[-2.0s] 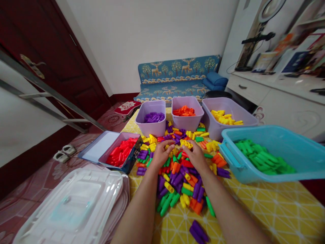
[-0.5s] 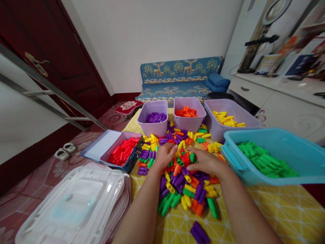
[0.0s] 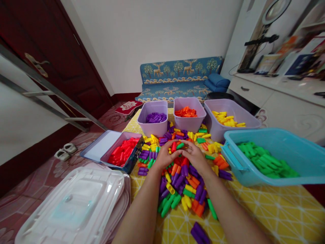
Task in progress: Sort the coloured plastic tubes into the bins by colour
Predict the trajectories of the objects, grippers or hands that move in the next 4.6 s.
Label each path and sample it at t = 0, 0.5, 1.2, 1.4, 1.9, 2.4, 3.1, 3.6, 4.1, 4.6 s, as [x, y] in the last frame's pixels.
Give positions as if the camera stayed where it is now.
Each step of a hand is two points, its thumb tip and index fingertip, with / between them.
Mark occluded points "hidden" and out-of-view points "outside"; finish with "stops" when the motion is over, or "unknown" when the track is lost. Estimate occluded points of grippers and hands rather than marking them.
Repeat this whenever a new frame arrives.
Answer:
green tube piece: [180, 146] [183, 146] [243, 129] hidden hidden hidden hidden hidden hidden hidden
red tube piece: [174, 146] [166, 145] hidden hidden hidden hidden hidden hidden hidden hidden
green tube piece: hidden hidden hidden hidden hidden [184, 157] [215, 129] hidden hidden hidden
left hand: [181, 151]/[179, 142] [171, 145]/[171, 140] [173, 145]/[175, 148] [174, 145]/[176, 149] [174, 145]/[175, 150] [171, 142]/[175, 146] [168, 141]/[175, 143] [167, 141]/[174, 143] [162, 139]/[170, 141] [170, 145]/[164, 138]
right hand: [181, 151]/[180, 141] [183, 148]/[183, 144] [239, 134]/[236, 130] [218, 132]/[216, 128] [197, 162]/[194, 158] [178, 161]/[176, 152] [213, 133]/[210, 132] [204, 133]/[200, 132] [177, 159]/[173, 159] [197, 146]/[200, 139]

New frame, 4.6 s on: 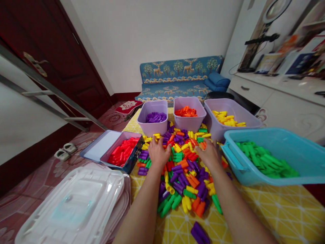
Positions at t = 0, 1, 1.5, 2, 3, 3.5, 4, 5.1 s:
red tube piece: hidden hidden hidden hidden hidden hidden [181, 152] [129, 132]
left hand: [169, 145]/[164, 138] [178, 148]/[171, 133] [176, 148]/[176, 137] [177, 146]/[177, 144] [179, 150]/[180, 143] [180, 150]/[179, 142] [179, 148]/[179, 142] [132, 132]/[133, 132]
right hand: [197, 146]/[200, 139] [183, 154]/[182, 141] [182, 154]/[181, 143] [186, 155]/[179, 145] [182, 155]/[184, 149] [181, 154]/[178, 144] [182, 154]/[180, 147] [195, 140]/[191, 140]

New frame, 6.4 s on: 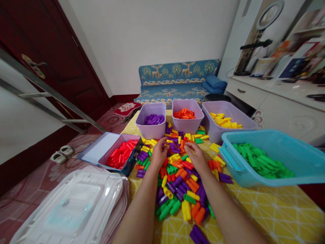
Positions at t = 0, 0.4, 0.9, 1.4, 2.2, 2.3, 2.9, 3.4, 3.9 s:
purple tube piece: hidden [177, 148] [183, 152] [187, 147] [185, 162] [186, 166] hidden hidden hidden
yellow tube piece: hidden hidden [175, 151] [170, 145] hidden hidden hidden hidden hidden
yellow tube piece: hidden hidden hidden hidden hidden hidden [174, 149] [177, 150] [181, 151]
left hand: [167, 148]/[169, 140] [171, 150]/[173, 145] [176, 153]/[177, 147] [168, 143]/[169, 142] [168, 146]/[169, 144] [168, 147]/[169, 144] [174, 153]/[174, 145] [174, 154]/[175, 149] [176, 152]/[176, 152]
right hand: [185, 146]/[185, 145] [180, 153]/[177, 144] [181, 152]/[176, 148] [185, 147]/[183, 146] [188, 160]/[183, 158] [190, 167]/[185, 166] [182, 147]/[181, 139] [182, 155]/[178, 144] [182, 154]/[180, 149]

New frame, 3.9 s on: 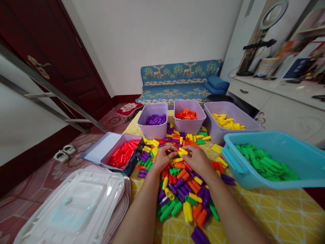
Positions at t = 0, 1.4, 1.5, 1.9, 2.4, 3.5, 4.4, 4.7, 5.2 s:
yellow tube piece: hidden [175, 149] [178, 149] [179, 151] [190, 153] hidden hidden hidden hidden
orange tube piece: hidden hidden hidden hidden hidden hidden [182, 147] [183, 144] [190, 163]
orange tube piece: hidden hidden hidden hidden hidden [175, 153] [171, 152] [170, 149] [170, 147]
left hand: [178, 153]/[177, 152] [174, 153]/[178, 144] [179, 154]/[180, 145] [178, 149]/[181, 146] [179, 149]/[179, 146] [181, 157]/[180, 144] [167, 143]/[178, 143] [170, 144]/[176, 141] [170, 143]/[173, 140]
right hand: [183, 155]/[181, 149] [185, 155]/[183, 144] [185, 157]/[181, 144] [181, 151]/[180, 146] [187, 155]/[188, 152] [184, 157]/[178, 142] [184, 149]/[182, 146] [186, 144]/[184, 145] [187, 154]/[186, 156]

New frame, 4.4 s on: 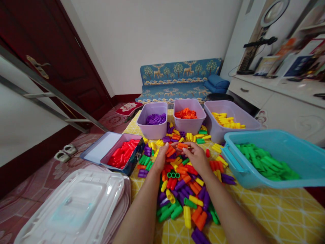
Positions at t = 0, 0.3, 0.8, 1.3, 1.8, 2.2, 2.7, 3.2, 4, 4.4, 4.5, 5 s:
orange tube piece: [182, 146] [183, 143] [190, 163] hidden hidden hidden hidden hidden hidden hidden hidden hidden
orange tube piece: [171, 151] [170, 149] [170, 147] [172, 144] [179, 145] [187, 150] hidden hidden hidden hidden hidden hidden
purple tube piece: hidden hidden hidden hidden hidden hidden hidden [178, 152] [179, 146] [174, 142] [168, 137] [157, 118]
left hand: [167, 143]/[178, 143] [170, 143]/[176, 141] [170, 142]/[173, 139] [175, 147]/[173, 138] [180, 150]/[181, 151] [175, 145]/[178, 149] [169, 143]/[169, 143] [177, 158]/[179, 144] [183, 155]/[183, 146] [174, 145]/[174, 140] [169, 140]/[168, 135] [161, 119]/[157, 114]
right hand: [184, 148]/[182, 145] [186, 144]/[184, 144] [187, 153]/[186, 156] [182, 147]/[183, 137] [182, 148]/[181, 143] [189, 149]/[188, 142] [187, 150]/[191, 146] [181, 158]/[179, 145] [180, 151]/[179, 147] [183, 149]/[181, 146] stops

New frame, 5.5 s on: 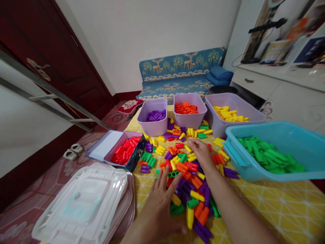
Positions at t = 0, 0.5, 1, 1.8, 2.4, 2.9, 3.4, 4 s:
yellow tube piece: hidden hidden hidden [177, 145] [177, 141] [187, 139] hidden hidden
left hand: [184, 226]/[180, 173] [180, 157]/[176, 140] [185, 155]/[178, 145] [170, 148]/[170, 141] [176, 150]/[178, 144] [168, 145]/[171, 145] stops
right hand: [189, 141]/[188, 141] [186, 144]/[187, 137] [189, 142]/[187, 137] [182, 152]/[178, 141] [180, 150]/[180, 142] [188, 140]/[188, 138] [202, 124]/[201, 122] [198, 138]/[200, 131]

